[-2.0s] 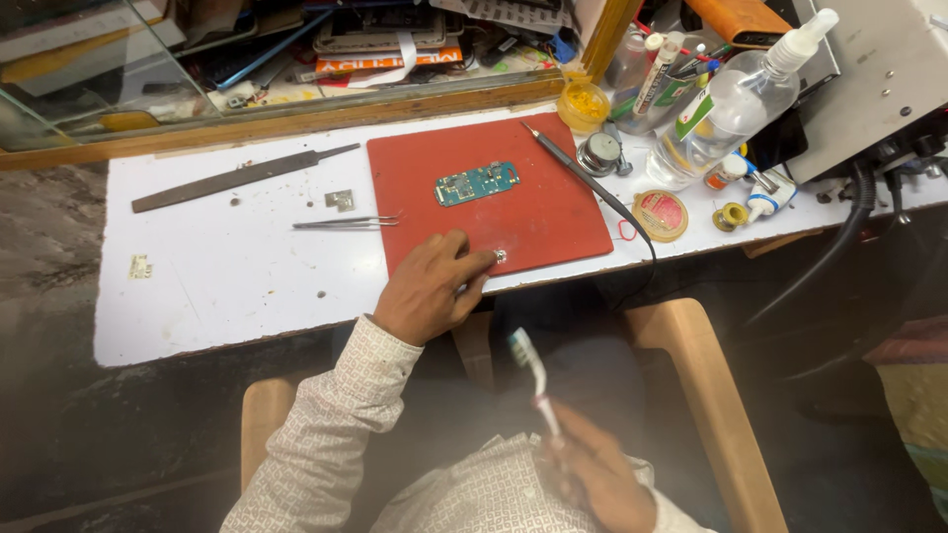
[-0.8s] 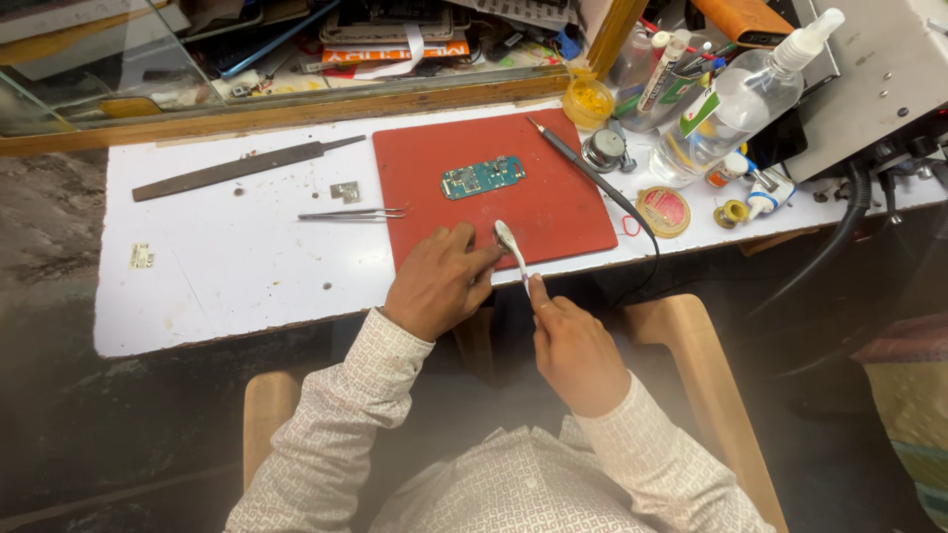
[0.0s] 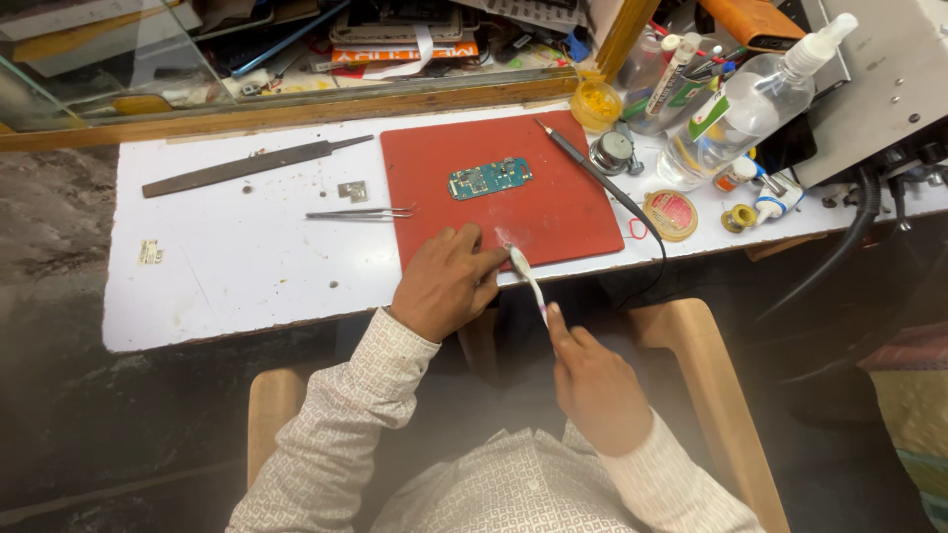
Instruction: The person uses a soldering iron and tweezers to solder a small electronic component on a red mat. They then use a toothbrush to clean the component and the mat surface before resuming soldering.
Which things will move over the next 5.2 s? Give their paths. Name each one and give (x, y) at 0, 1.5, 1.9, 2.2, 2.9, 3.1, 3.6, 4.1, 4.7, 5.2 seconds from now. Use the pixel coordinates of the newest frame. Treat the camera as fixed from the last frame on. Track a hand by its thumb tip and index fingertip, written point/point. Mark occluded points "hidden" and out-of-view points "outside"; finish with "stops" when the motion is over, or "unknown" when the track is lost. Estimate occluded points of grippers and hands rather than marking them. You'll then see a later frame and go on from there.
white and purple toothbrush: (544, 311) (555, 293) (554, 301) (557, 299) (547, 306) (539, 296) (539, 290) (568, 272) (577, 292) (577, 299)
left hand: (492, 277)/(503, 253) (493, 274)/(501, 257) (493, 261)/(493, 257) (500, 237)/(493, 231) (508, 241)/(492, 226) (509, 241)/(492, 227) (510, 237)/(491, 225) (495, 230)/(499, 223) (499, 238)/(506, 236) (485, 240)/(476, 238)
right hand: (560, 358)/(551, 307) (566, 328)/(563, 291) (568, 340)/(561, 297) (571, 338)/(565, 296) (561, 344)/(557, 312) (552, 333)/(542, 301) (556, 323)/(545, 297) (587, 314)/(577, 286) (594, 336)/(586, 302) (590, 342)/(584, 308)

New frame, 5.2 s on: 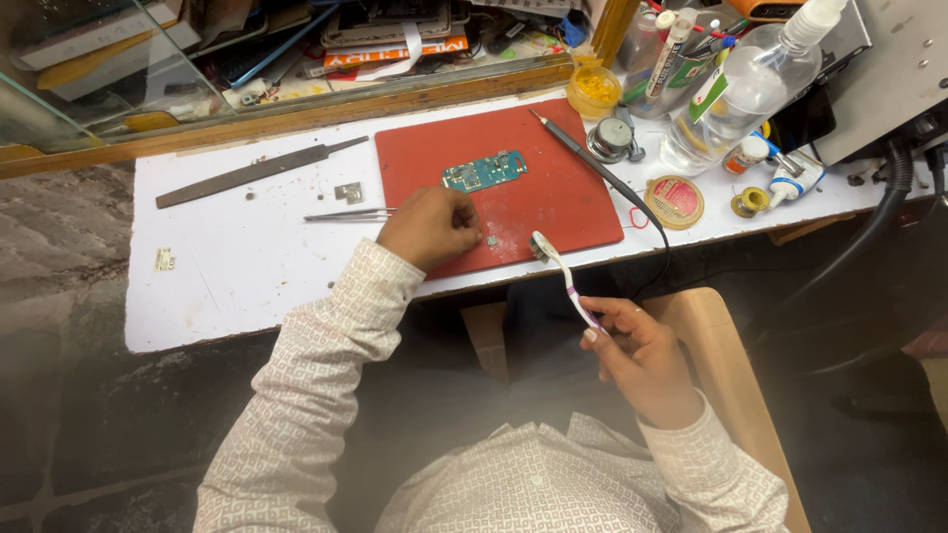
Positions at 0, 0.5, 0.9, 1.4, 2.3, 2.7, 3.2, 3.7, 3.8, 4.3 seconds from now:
white and purple toothbrush: (573, 293) (516, 300) (511, 296) (546, 289) (510, 309) (574, 294) (592, 280) (493, 217) (486, 220) (533, 188)
left hand: (478, 237)/(470, 234) (478, 236)/(465, 229) (481, 235)/(467, 228) (481, 235)/(464, 228) (479, 236)/(464, 229) (497, 235)/(484, 226) (492, 272)/(490, 251) (481, 290)/(481, 261) (472, 282)/(472, 261) (482, 229)/(487, 221)
right hand: (587, 336)/(581, 302) (542, 329)/(534, 303) (531, 330)/(521, 304) (551, 323)/(541, 296) (527, 342)/(518, 311) (586, 341)/(581, 307) (599, 322)/(606, 279) (503, 244)/(502, 220) (495, 243)/(497, 228) (499, 228)/(499, 225)

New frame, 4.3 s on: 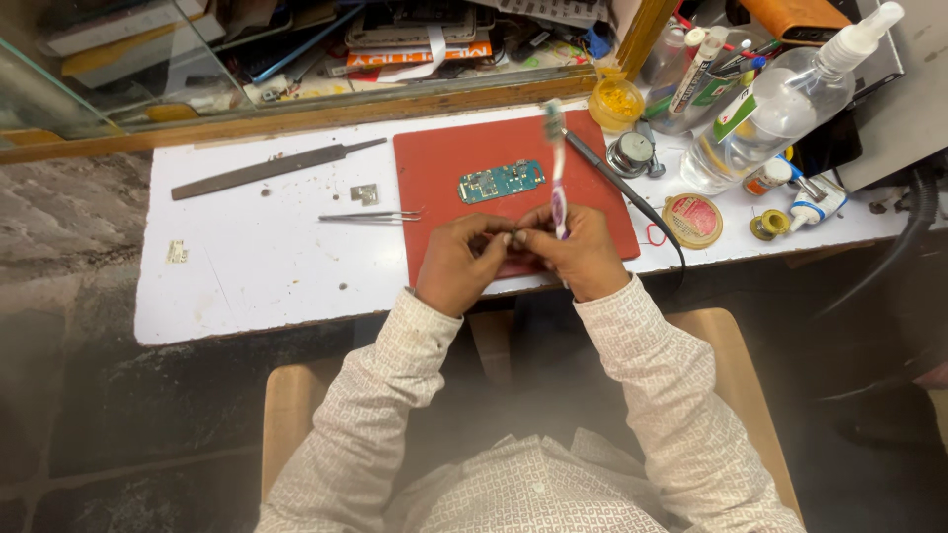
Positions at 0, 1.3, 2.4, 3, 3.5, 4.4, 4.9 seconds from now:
white and purple toothbrush: (558, 195) (566, 188) (567, 192) (570, 185) (567, 187) (563, 192) (523, 206)
left hand: (505, 236)/(510, 227) (504, 227)/(506, 226) (507, 230)/(508, 226) (502, 227)/(507, 225) (512, 223)/(507, 229) (503, 220)/(501, 221) (503, 283)/(500, 258)

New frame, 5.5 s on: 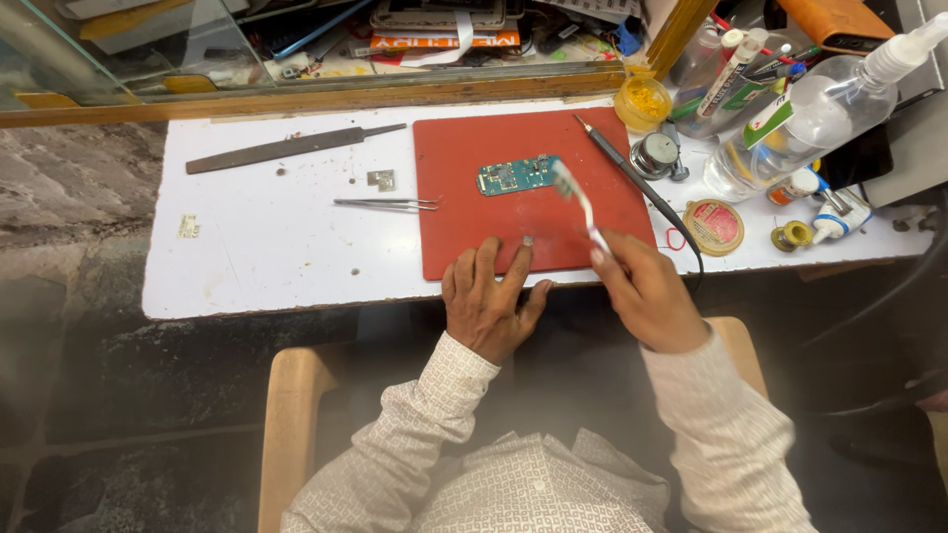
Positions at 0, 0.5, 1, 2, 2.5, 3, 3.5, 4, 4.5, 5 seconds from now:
white and purple toothbrush: (595, 234) (606, 175) stops
black corded soldering iron: (622, 163) (622, 163) (656, 152) (609, 298) (659, 262) (620, 239) (614, 244) (601, 264) (598, 262) (604, 241)
left hand: (546, 281)/(524, 245) (549, 278)/(526, 243) (548, 279)/(524, 245) (624, 328)/(643, 336) (560, 287)/(531, 259) (549, 277)/(525, 252) stops
right hand: (591, 255)/(588, 234) (607, 191)/(620, 181) (657, 165)/(667, 161) (606, 399)/(628, 358) (657, 268)/(649, 238) (590, 239)/(587, 228) (583, 249)/(577, 237) (578, 264)/(572, 250) (578, 260)/(572, 246) (579, 242)/(575, 231)

